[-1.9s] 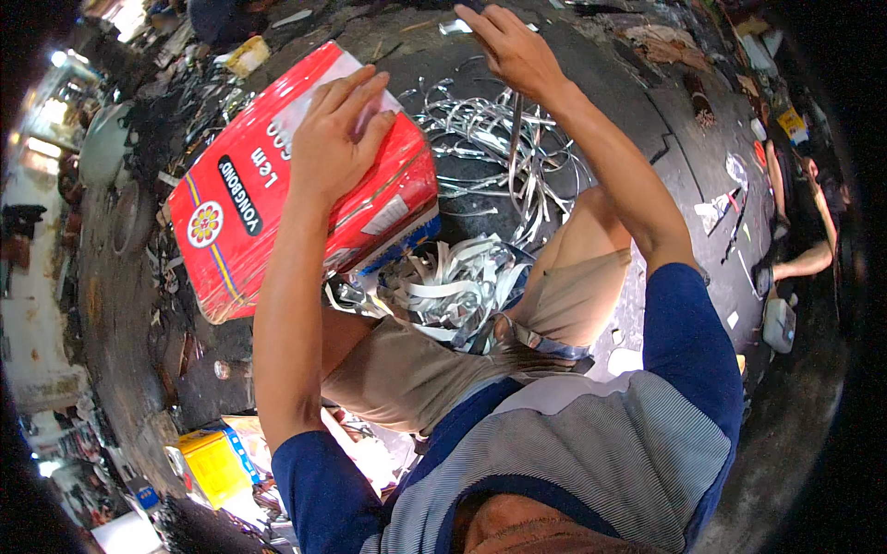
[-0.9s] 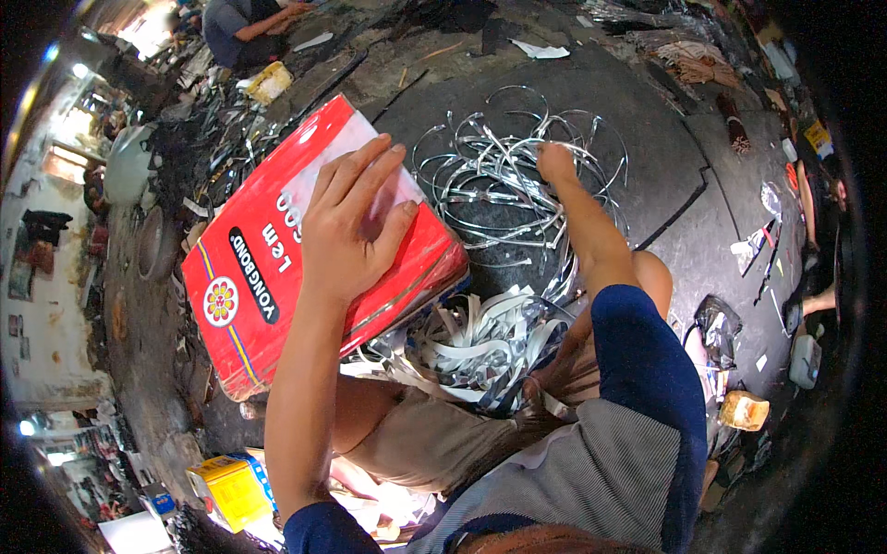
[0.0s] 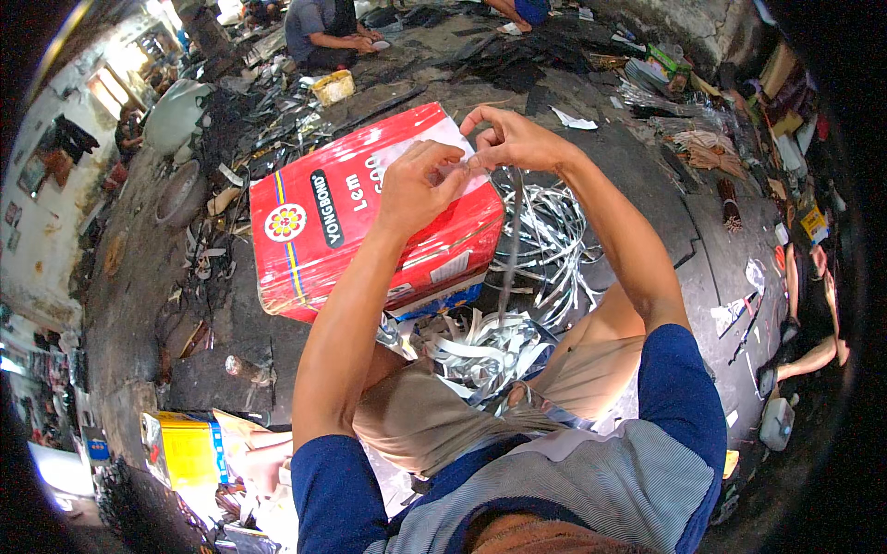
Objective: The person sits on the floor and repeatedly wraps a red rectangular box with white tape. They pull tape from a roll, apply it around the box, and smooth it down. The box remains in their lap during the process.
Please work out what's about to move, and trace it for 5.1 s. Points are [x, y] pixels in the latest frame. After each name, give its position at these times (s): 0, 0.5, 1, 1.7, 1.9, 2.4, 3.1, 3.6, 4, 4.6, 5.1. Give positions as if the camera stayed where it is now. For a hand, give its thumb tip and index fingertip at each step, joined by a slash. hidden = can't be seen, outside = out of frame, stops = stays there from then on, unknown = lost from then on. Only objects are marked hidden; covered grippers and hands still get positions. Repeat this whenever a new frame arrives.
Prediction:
white and silver tape strip: [513, 249] [520, 215] [520, 257] [513, 223] [501, 243] hidden hidden hidden hidden hidden hidden
white and silver tape strip: hidden hidden hidden hidden hidden hidden [467, 359] [381, 252] [331, 219] [335, 213] [327, 216]
left hand: [463, 170]/[459, 157] [465, 171]/[462, 161] [468, 172]/[463, 165] [464, 186]/[472, 166] [471, 186]/[476, 157] [476, 178]/[476, 148] [488, 356]/[473, 320] [249, 312]/[251, 318] [419, 167]/[410, 147] [447, 176]/[442, 170] [448, 178]/[443, 169]
right hand: [473, 160]/[466, 139] [479, 112]/[471, 129] [461, 120]/[464, 113] [473, 145]/[473, 143] [475, 145]/[477, 136] [536, 210]/[540, 204] [481, 343]/[487, 332] [518, 189]/[519, 194] [444, 164]/[441, 148] [466, 166]/[465, 156] [467, 175]/[470, 164]

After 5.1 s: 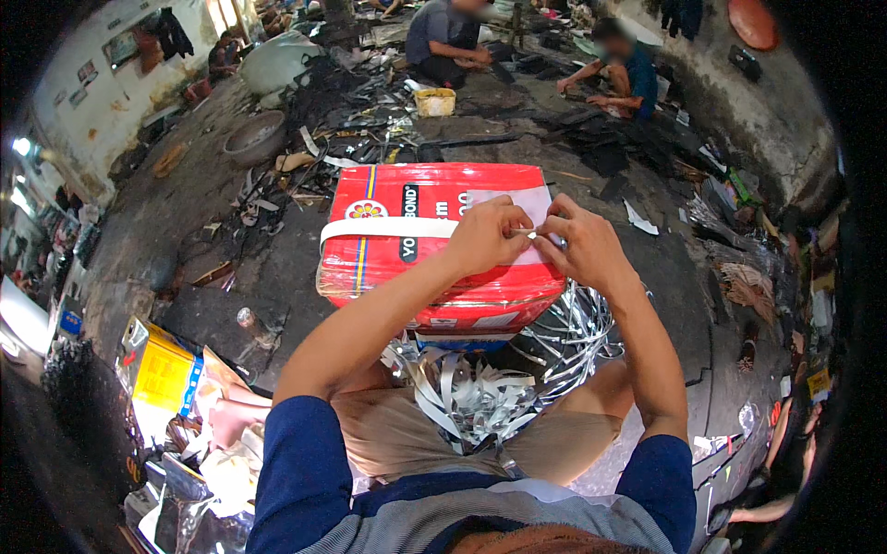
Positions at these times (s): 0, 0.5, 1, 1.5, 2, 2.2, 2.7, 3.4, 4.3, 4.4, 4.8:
white and silver tape strip: [406, 227] [408, 227] [409, 228] [414, 237] [421, 234] [420, 238] [425, 246] [531, 281] [523, 290] [517, 291] hidden
left hand: [525, 239]/[523, 229] [527, 234]/[524, 232] [528, 232]/[523, 228] [544, 224]/[538, 225] [550, 224]/[548, 223] [545, 228]/[542, 226] [548, 226]/[547, 224] [541, 229]/[546, 226] [536, 275]/[551, 228] [540, 278]/[556, 227] [546, 274]/[561, 202]
right hand: [544, 244]/[549, 235] [546, 231]/[551, 229] [545, 223]/[561, 225] [558, 216]/[559, 233] [563, 180]/[560, 202] [553, 199]/[554, 205] [529, 266]/[525, 269] [533, 330]/[539, 332] [551, 344]/[552, 348] [552, 349]/[552, 353] [513, 347]/[516, 349]

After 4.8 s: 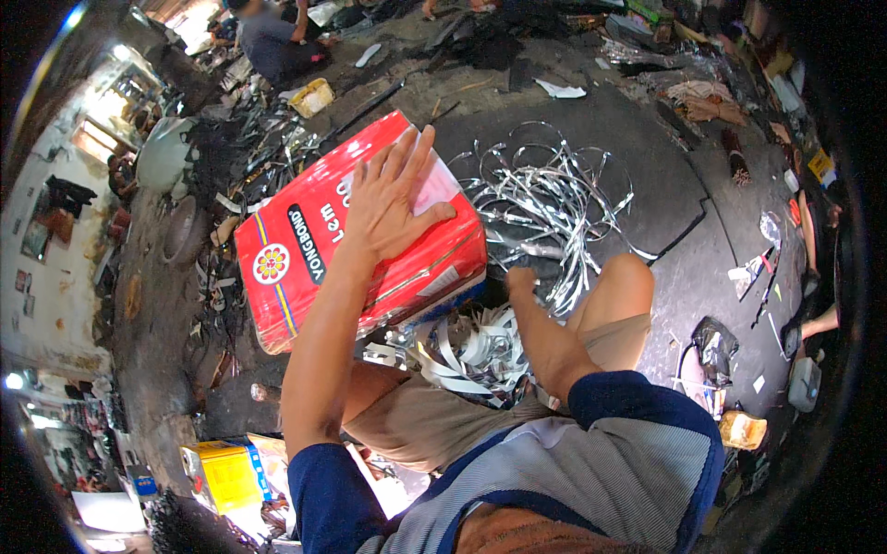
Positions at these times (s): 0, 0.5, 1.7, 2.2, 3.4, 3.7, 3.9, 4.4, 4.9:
white and silver tape strip: hidden hidden [306, 258] [312, 253] [315, 254] [316, 252] [315, 248] [328, 246] [330, 242]
left hand: [458, 211]/[431, 133] [507, 323]/[506, 285] [228, 296]/[217, 282] [414, 188]/[406, 178] [412, 192]/[409, 190] [411, 192]/[408, 188] [414, 186]/[410, 182] [433, 168]/[430, 166] [432, 164]/[431, 163]
right hand: [502, 276]/[507, 275] [476, 332]/[477, 323] [434, 185]/[429, 176] [426, 181]/[424, 167] [429, 179]/[432, 162] [426, 177]/[427, 154] [428, 148]/[445, 158] [444, 151]/[453, 167] [420, 116]/[436, 132]

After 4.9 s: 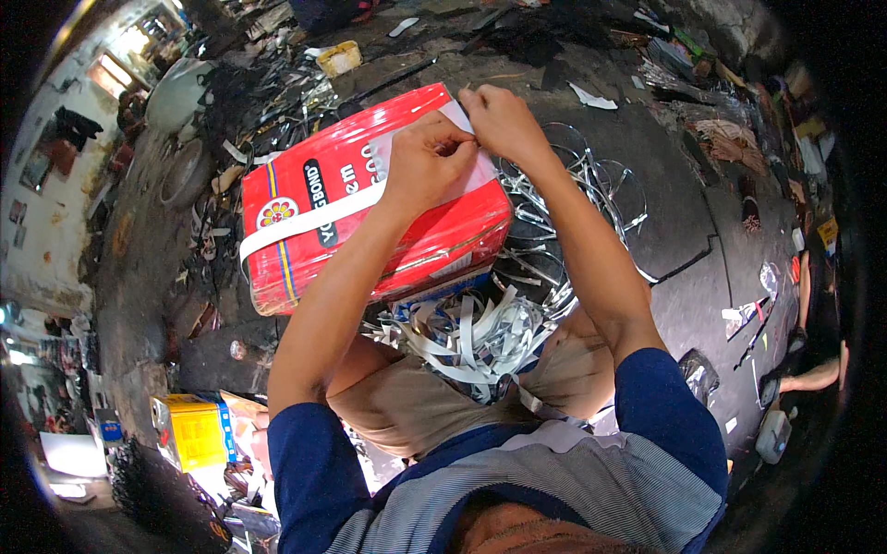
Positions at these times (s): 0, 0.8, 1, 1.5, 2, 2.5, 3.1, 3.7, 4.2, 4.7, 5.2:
white and silver tape strip: [344, 206] [479, 193] [482, 201] [495, 175] [502, 165] [517, 188] hidden hidden hidden hidden hidden
white and silver tape strip: hidden hidden hidden hidden hidden hidden hidden [430, 348] [443, 319] [312, 215] [326, 206]
left hand: [469, 145]/[468, 144] [458, 150]/[459, 147] [460, 152]/[461, 149] [456, 154]/[461, 145] [466, 152]/[468, 147] [475, 166]/[474, 160] [484, 180]/[481, 132] [486, 213]/[496, 176] [377, 322]/[367, 324] [245, 213]/[242, 187] [453, 157]/[444, 147]
right hand: [463, 94]/[473, 114] [488, 229]/[492, 234] [500, 241]/[506, 246] [508, 235]/[513, 248] [491, 119]/[489, 139] [481, 141]/[499, 160] [535, 112]/[545, 111] [428, 362]/[438, 356] [494, 334]/[495, 321] [445, 159]/[448, 151] [466, 156]/[468, 141]

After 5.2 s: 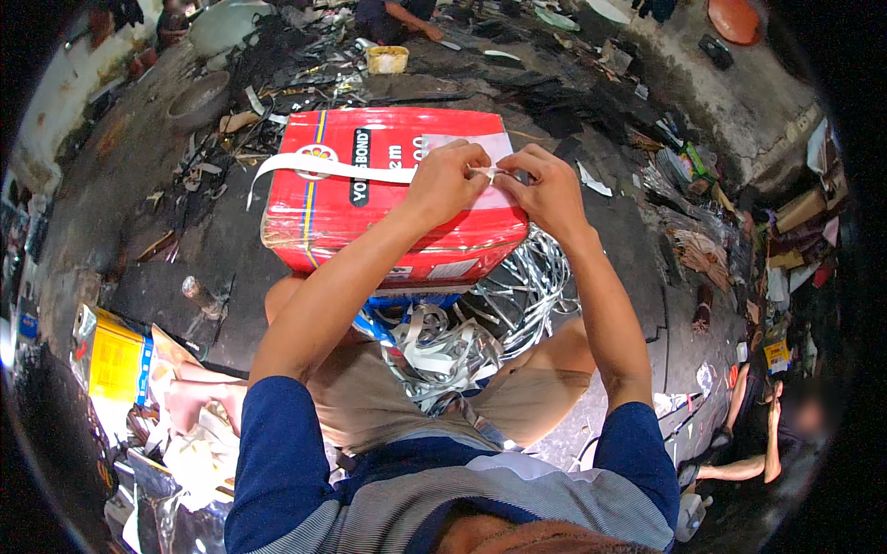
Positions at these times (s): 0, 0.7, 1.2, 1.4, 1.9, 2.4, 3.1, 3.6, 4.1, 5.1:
white and silver tape strip: [360, 172] [358, 168] [357, 170] [362, 174] [368, 172] [373, 175] [363, 197] [486, 230] [480, 231] hidden
left hand: [487, 177]/[482, 166] [489, 183]/[485, 173] [485, 175]/[481, 172] [484, 176]/[479, 173] [500, 174]/[496, 171] [506, 170]/[502, 172] [502, 171]/[503, 168] [501, 172]/[503, 170] [495, 177]/[509, 171] [504, 221]/[520, 166]
right hand: [501, 179]/[506, 169] [507, 183]/[510, 174] [502, 175]/[507, 173] [499, 174]/[501, 165] [511, 163]/[514, 184] [528, 144]/[516, 164] [489, 193]/[481, 197] [472, 270]/[474, 275] [484, 286]/[489, 287] [494, 287]/[498, 299]

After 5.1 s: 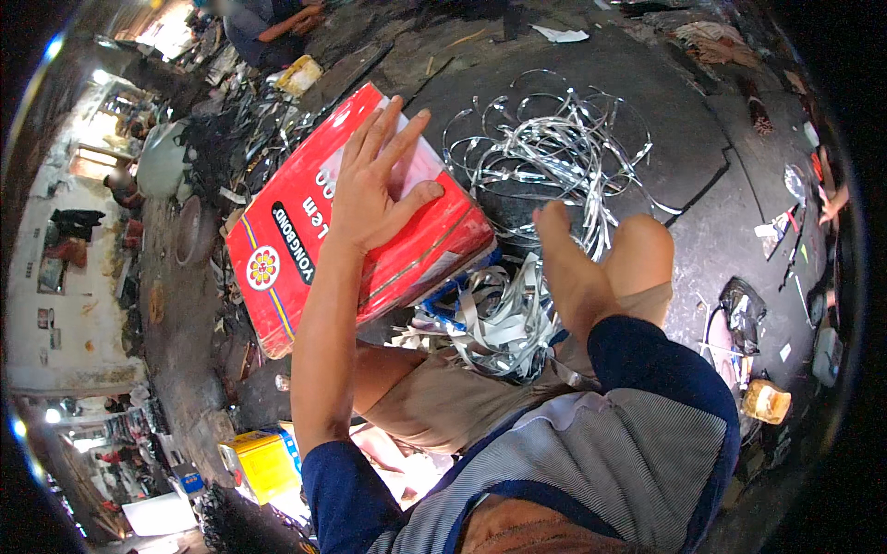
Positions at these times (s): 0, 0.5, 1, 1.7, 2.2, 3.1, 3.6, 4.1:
white and silver tape strip: hidden hidden [492, 295] [285, 262] [326, 220] [312, 224] [319, 220] [321, 224]
left hand: [463, 182]/[441, 106] [472, 202]/[464, 151] [474, 334]/[465, 307] [208, 308]/[187, 297] [329, 181]/[292, 152] [426, 153]/[416, 146] [417, 146]/[413, 144] [422, 132]/[417, 131]
right hand: [549, 200]/[560, 208] [504, 322]/[505, 305] [509, 308]/[507, 303] [412, 215]/[419, 207] [417, 147]/[411, 131] [440, 143]/[434, 127] [436, 129]/[433, 118] [428, 106]/[452, 117]

